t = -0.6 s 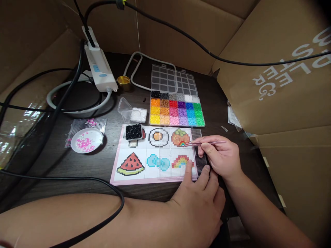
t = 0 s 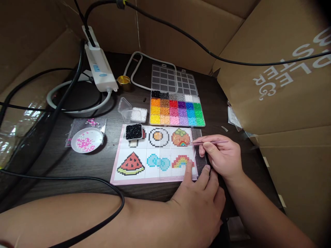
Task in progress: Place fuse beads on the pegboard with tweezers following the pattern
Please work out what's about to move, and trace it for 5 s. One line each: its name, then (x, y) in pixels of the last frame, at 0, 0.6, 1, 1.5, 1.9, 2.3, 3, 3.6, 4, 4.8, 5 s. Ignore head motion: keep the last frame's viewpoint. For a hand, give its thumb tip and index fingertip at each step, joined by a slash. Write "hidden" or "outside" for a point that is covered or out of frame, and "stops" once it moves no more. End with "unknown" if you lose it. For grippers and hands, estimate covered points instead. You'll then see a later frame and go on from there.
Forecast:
pink tweezers: (208, 143) (216, 130) (220, 128) (228, 122) (232, 116) (234, 119) (229, 122) (229, 122) (228, 122) stops
left hand: (226, 218)/(221, 187) (227, 221)/(220, 188) (225, 226)/(220, 188) (227, 226)/(220, 187) (230, 228)/(223, 188) outside/(237, 208) outside outside outside outside/(217, 247) outside/(219, 244)
right hand: (203, 142)/(198, 141) (224, 124)/(221, 126) (224, 121)/(221, 126) (233, 115)/(230, 121) (245, 109)/(238, 113) (248, 112)/(241, 118) (233, 117)/(232, 114) (231, 117)/(232, 115) (231, 117)/(231, 116) (228, 116)/(228, 115) (229, 115)/(227, 115)

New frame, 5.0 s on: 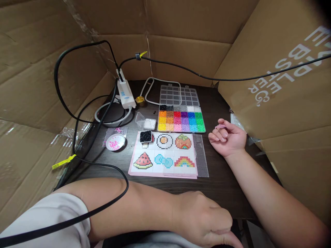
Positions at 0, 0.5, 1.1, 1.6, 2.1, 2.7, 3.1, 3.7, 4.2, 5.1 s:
pink tweezers: (221, 127) (220, 127) (234, 127) (217, 151) (210, 157) (218, 156) (220, 156) (217, 158) (218, 157) (236, 159)
clear square pegboard with bead rainbow: (185, 154) (185, 154) (185, 154) (185, 154) (185, 156) (192, 155) stops
left hand: outside/(210, 230) outside/(210, 227) outside/(211, 229) (219, 218)/(201, 202) (167, 181)/(160, 154) (167, 183)/(160, 155) (164, 182)/(158, 155) (164, 182)/(157, 155) (163, 181)/(157, 155) (162, 185)/(163, 165)
right hand: (223, 121)/(221, 121) (222, 122)/(221, 121) (239, 121)/(229, 119) (204, 160)/(202, 142) (197, 171)/(199, 147) (204, 172)/(205, 148) (206, 172)/(207, 149) (202, 175)/(204, 150) (202, 174)/(205, 148) (214, 174)/(225, 145)

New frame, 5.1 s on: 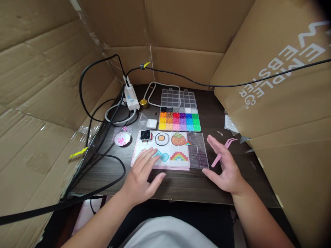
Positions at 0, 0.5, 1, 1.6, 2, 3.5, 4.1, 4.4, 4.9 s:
pink tweezers: (222, 152) (219, 114) (215, 112) (212, 114) (211, 114) (202, 116) (203, 116) (201, 114) (200, 115)
left hand: (161, 174)/(162, 157) (212, 216)/(215, 175) (207, 198)/(209, 172) (206, 193)/(216, 182) (205, 194)/(215, 184) (207, 190)/(215, 183) stops
right hand: (205, 166)/(213, 141) (223, 111)/(217, 98) (213, 108)/(210, 107) (209, 109)/(207, 110) (208, 110)/(207, 110) (198, 114)/(196, 116) (200, 113)/(199, 116) (196, 113)/(196, 114) (196, 112)/(196, 114)

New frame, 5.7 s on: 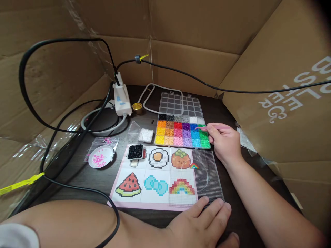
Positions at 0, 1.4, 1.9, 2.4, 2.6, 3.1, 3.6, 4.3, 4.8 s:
pink tweezers: (212, 129) (237, 138) (212, 173) (212, 175) (206, 175) (203, 175) (202, 175) (215, 154) (207, 152)
right hand: (206, 125)/(206, 127) (233, 131)/(229, 137) (202, 171)/(199, 171) (201, 171)/(197, 171) (199, 172)/(195, 173) (196, 174)/(191, 175) (194, 173)/(190, 173) (205, 151)/(203, 152) (196, 150)/(193, 151)

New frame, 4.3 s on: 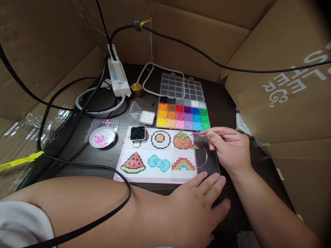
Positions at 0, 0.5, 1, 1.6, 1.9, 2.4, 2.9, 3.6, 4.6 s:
pink tweezers: (216, 134) (208, 132) (206, 135) (204, 148) (201, 149) (200, 149) (201, 149) (217, 132) (217, 114)
left hand: (216, 237)/(229, 201) (217, 237)/(229, 201) (217, 238)/(229, 202) (217, 238)/(229, 202) (217, 237)/(229, 202) (218, 237)/(229, 202) (217, 238)/(229, 203) (217, 238)/(230, 202) (222, 216)/(227, 200)
right hand: (206, 131)/(205, 132) (197, 131)/(194, 132) (198, 133)/(196, 134) (196, 148)/(192, 149) (194, 149)/(189, 150) (193, 149)/(189, 151) (195, 148)/(192, 149) (217, 128)/(213, 129) (213, 110)/(206, 113)

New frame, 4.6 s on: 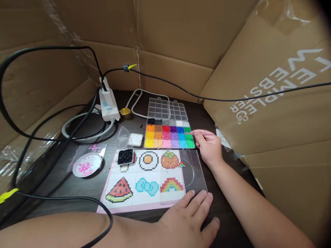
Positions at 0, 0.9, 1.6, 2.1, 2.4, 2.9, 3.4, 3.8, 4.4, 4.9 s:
pink tweezers: (199, 134) (199, 137) (198, 136) (212, 137) (212, 164) (196, 170) (187, 168) (187, 168) (188, 168) (210, 140)
left hand: (214, 241)/(219, 221) (215, 238)/(218, 221) (215, 242)/(218, 220) outside/(220, 222) outside/(221, 222) outside/(220, 223) outside/(220, 222) outside/(221, 222) outside/(221, 222) outside/(219, 221)
right hand: (195, 131)/(190, 133) (194, 135)/(189, 137) (194, 134)/(190, 136) (209, 134)/(205, 136) (206, 161)/(201, 161) (190, 168)/(186, 170) (182, 167)/(178, 169) (182, 168)/(178, 169) (182, 168)/(177, 169) (206, 136)/(202, 138)

